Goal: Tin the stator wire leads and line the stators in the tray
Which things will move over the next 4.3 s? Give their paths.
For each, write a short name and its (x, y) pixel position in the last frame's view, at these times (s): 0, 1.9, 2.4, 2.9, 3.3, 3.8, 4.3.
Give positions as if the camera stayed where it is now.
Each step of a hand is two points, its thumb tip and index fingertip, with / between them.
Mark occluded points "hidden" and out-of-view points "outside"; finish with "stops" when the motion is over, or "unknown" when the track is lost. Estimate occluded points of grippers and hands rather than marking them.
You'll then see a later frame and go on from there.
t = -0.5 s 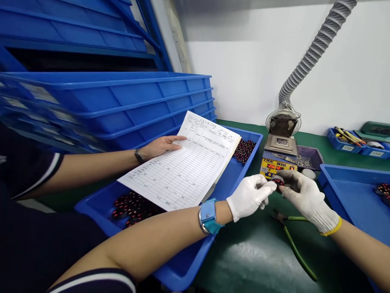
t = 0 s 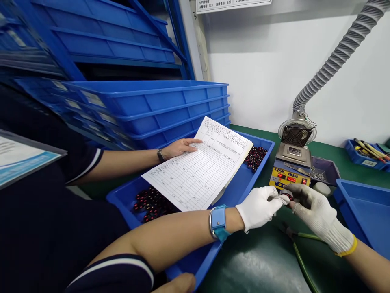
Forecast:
right hand: (290, 204)/(285, 191) (291, 194)/(290, 183) (293, 196)/(294, 185) (293, 197)/(293, 189) (291, 204)/(289, 191) (290, 207)/(285, 195) (291, 202)/(288, 194)

